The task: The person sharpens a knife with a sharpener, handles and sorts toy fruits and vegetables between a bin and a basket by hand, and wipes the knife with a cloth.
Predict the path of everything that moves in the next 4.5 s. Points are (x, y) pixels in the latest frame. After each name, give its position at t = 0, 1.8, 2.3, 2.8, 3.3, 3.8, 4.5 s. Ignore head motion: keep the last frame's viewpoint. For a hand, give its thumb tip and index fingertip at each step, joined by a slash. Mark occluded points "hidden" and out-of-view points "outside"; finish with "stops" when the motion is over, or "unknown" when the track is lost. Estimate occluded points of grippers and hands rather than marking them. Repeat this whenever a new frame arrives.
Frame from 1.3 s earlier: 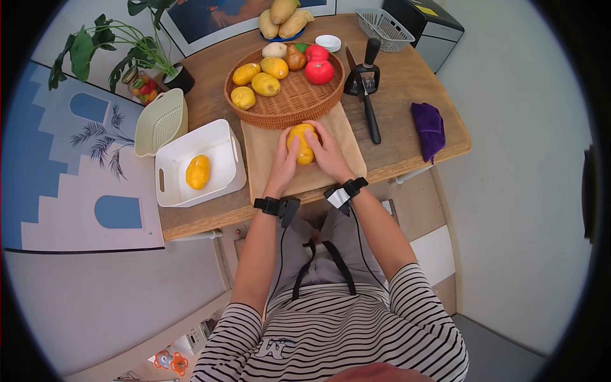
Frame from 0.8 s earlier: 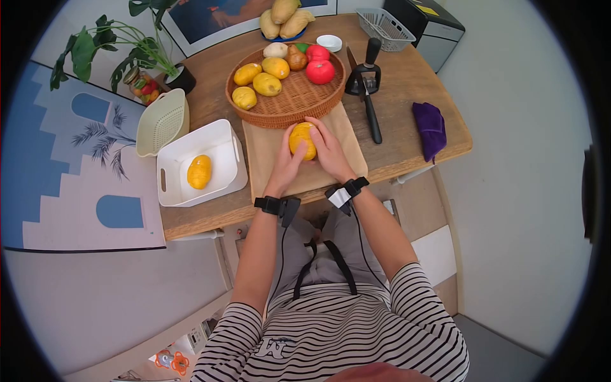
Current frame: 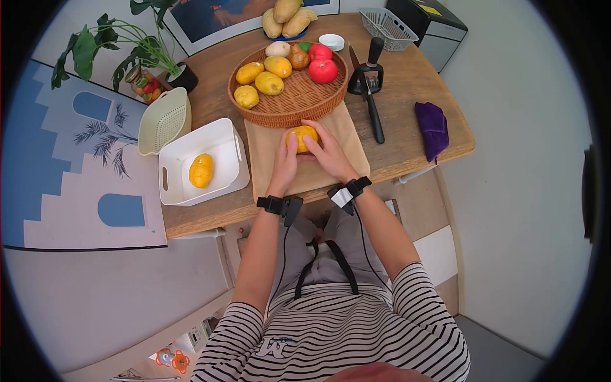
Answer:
deep yellow toy potato: (303, 139) (304, 135) (304, 136) (193, 172) (220, 154) (216, 158) (216, 158)
right hand: (307, 138)/(305, 122) (308, 134)/(308, 123) (321, 126)/(309, 123) (317, 127)/(304, 133) (313, 128)/(304, 135) stops

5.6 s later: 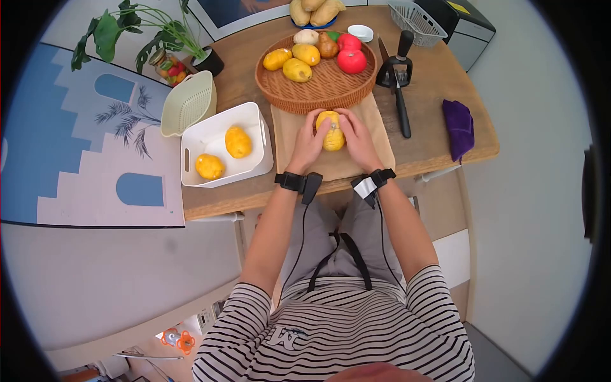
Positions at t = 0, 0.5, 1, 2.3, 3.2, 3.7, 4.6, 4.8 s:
left hand: (324, 117)/(327, 114) (314, 115)/(327, 113) (323, 121)/(330, 113) (339, 133)/(342, 127) (347, 144)/(337, 111) (340, 132)/(340, 121) (336, 128)/(334, 122) (335, 128)/(328, 115)
right hand: (341, 119)/(336, 111) (334, 140)/(326, 112) (343, 118)/(337, 117) (351, 116)/(341, 121) (356, 113)/(342, 111) (345, 119)/(335, 119) (339, 120)/(337, 107) (339, 121)/(338, 107)

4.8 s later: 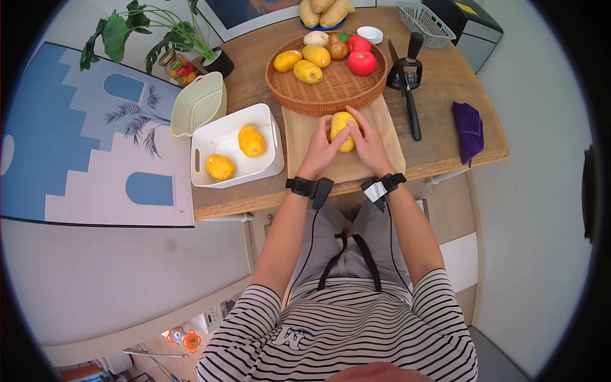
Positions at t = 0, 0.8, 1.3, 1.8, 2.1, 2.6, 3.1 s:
left hand: (345, 130)/(339, 118) (338, 124)/(337, 115) (352, 141)/(346, 117) stops

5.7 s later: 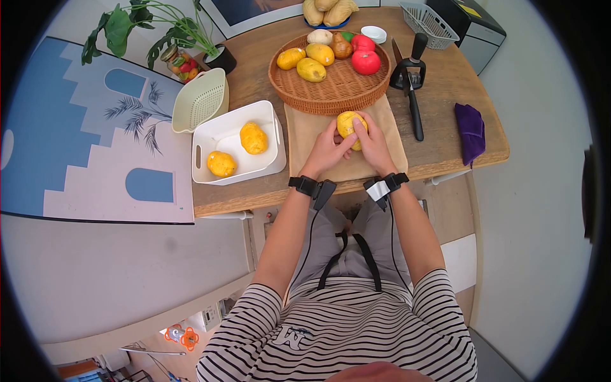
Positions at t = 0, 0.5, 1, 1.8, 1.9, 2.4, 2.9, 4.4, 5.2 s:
pale yellow toy potato: (351, 128) (351, 128) (351, 128) (351, 134) (351, 134) (353, 130) (350, 121) (210, 150) (239, 142)
left hand: (355, 136)/(350, 122) (355, 136)/(351, 121) (355, 136)/(351, 123) (352, 133)/(349, 120) (347, 129)/(346, 120) (361, 150)/(349, 114) (352, 132)/(349, 117) (214, 153)/(199, 152) (274, 148)/(268, 140)
right hand: (356, 120)/(352, 116) (355, 120)/(352, 115) (356, 120)/(352, 116) (355, 123)/(349, 116) (356, 123)/(347, 115) (368, 116)/(350, 114) (359, 119)/(349, 114) (347, 127)/(347, 125) (347, 127)/(347, 125)

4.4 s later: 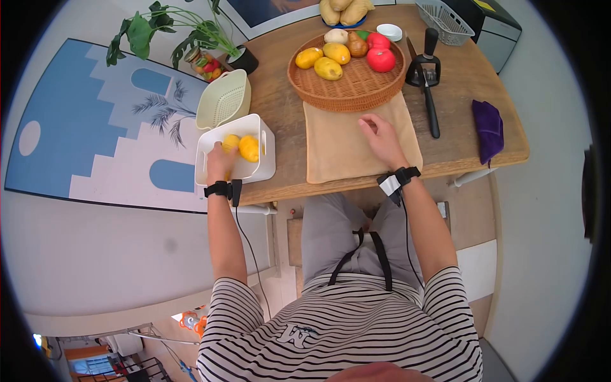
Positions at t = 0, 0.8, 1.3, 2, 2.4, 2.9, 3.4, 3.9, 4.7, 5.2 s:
pale yellow toy potato: (231, 144) (254, 136) stops
yellow toy potato with brown spots: (328, 69) (328, 69) (328, 69) (332, 72) (360, 107) (356, 127) (361, 128) (363, 128) (362, 124) (359, 127)
white plastic bin: (236, 151) (255, 141) (260, 135) stops
left hand: (236, 147)/(221, 147) (290, 142)/(284, 135) (337, 78)/(323, 64) (335, 80)/(329, 64) (366, 106)/(355, 92) (352, 121)/(353, 117) (367, 140)/(355, 107) (356, 120)/(365, 125) (362, 131)/(360, 115) (357, 123)/(362, 121)
right hand: (361, 123)/(361, 121) (361, 123)/(362, 121) (361, 124)/(361, 122) (362, 124)/(361, 122) (378, 112)/(368, 108) (364, 119)/(363, 112) (367, 117)/(361, 109) (361, 125)/(359, 114) (368, 116)/(366, 106) (363, 121)/(363, 113)

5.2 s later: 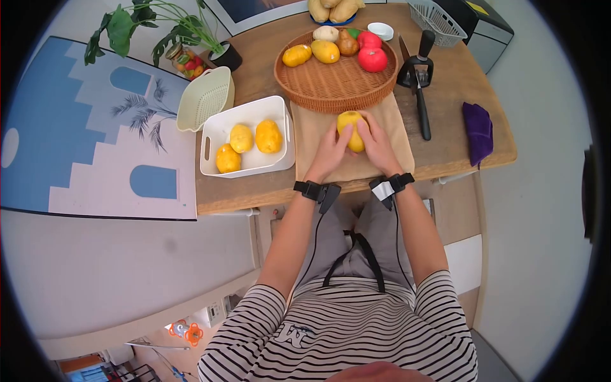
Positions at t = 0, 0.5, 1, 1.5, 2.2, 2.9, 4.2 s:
yellow toy potato with brown spots: (352, 131) (350, 129) (356, 127) (342, 140) (223, 127) (223, 134) (223, 134)
red toy tomato: (372, 59) (372, 59) (372, 59) (372, 59) (372, 59) (372, 59) (342, 133)
left hand: (349, 126)/(354, 123) (342, 123)/(341, 114) (360, 139)/(346, 109) (347, 148)/(341, 126) (233, 130)/(214, 119) (303, 93)/(294, 72) (356, 137)/(334, 117)
right hand: (356, 123)/(354, 115) (355, 125)/(353, 108) (373, 116)/(357, 119) (363, 115)/(355, 127) (356, 122)/(353, 127) (356, 123)/(351, 127) (359, 120)/(351, 115)

